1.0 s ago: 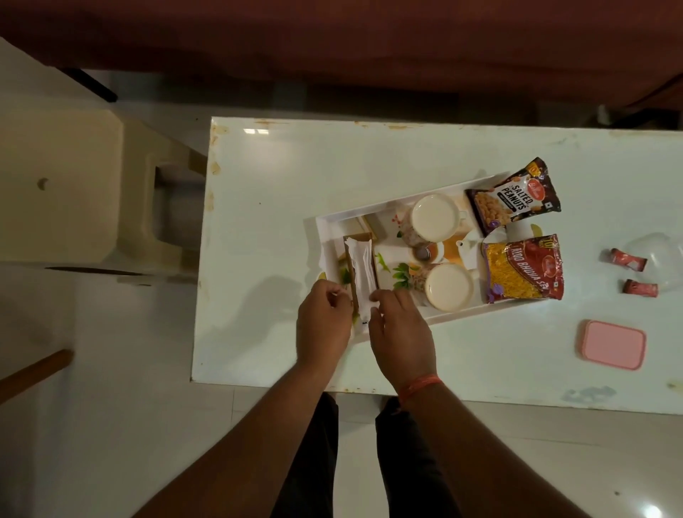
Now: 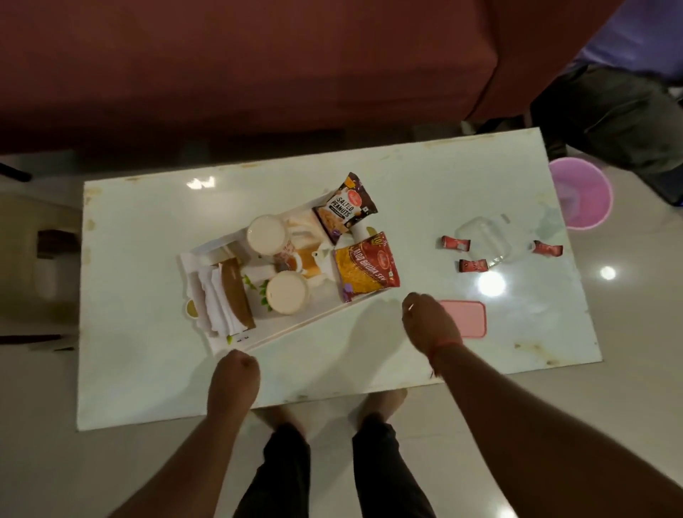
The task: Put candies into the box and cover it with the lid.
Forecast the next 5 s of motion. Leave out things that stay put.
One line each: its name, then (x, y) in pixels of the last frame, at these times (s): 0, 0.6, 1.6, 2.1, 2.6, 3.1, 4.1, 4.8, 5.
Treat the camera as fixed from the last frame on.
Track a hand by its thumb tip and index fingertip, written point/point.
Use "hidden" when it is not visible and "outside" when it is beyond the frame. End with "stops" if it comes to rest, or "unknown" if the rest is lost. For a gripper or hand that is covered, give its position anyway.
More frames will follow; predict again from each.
white printed serving tray: (280, 274) (292, 270) (307, 261) (299, 262) stops
red wrapped candy: (473, 266) (473, 266) (473, 266) (468, 266) (462, 266) (503, 247) (503, 242) (503, 242) hidden
red wrapped candy: (455, 244) (455, 244) (455, 244) (455, 244) (455, 244) (462, 248) (503, 227) stops
red wrapped candy: (547, 249) (547, 249) (547, 249) (547, 249) (547, 249) (547, 249) (541, 247) (522, 241) (522, 241)
pink rectangular lid: (462, 318) (462, 318) (462, 318) (462, 318) (462, 318) (462, 318) (462, 318) (476, 298) (499, 264)
left hand: (246, 361)/(249, 368) (167, 290)/(201, 295) (185, 260)/(215, 274) (204, 361)/(212, 364) (469, 284)/(470, 279) (449, 249)/(456, 234) (487, 301)/(472, 272) (499, 315)/(474, 276) (530, 256)/(496, 243)
right hand: (410, 309)/(407, 311) (392, 209)/(376, 240) (414, 219)/(393, 249) (456, 261)/(458, 260) (480, 276)/(481, 256) (516, 257)/(521, 260) (534, 256)/(540, 240) (544, 258)/(550, 250) (516, 277)/(506, 270)

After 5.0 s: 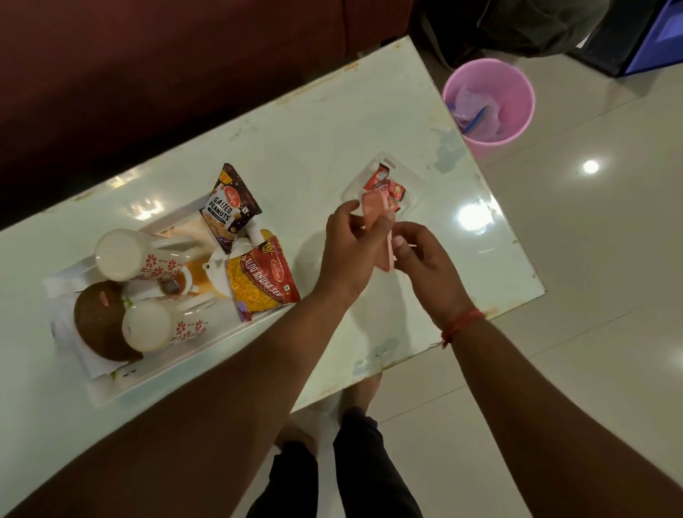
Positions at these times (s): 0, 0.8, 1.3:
pink rectangular lid: (379, 226) (384, 180) (377, 185)
left hand: (391, 211)/(368, 202) (357, 201)/(355, 185) (364, 199)/(367, 184)
right hand: (394, 239)/(389, 231) (381, 211)/(390, 167) (363, 218)/(385, 176)

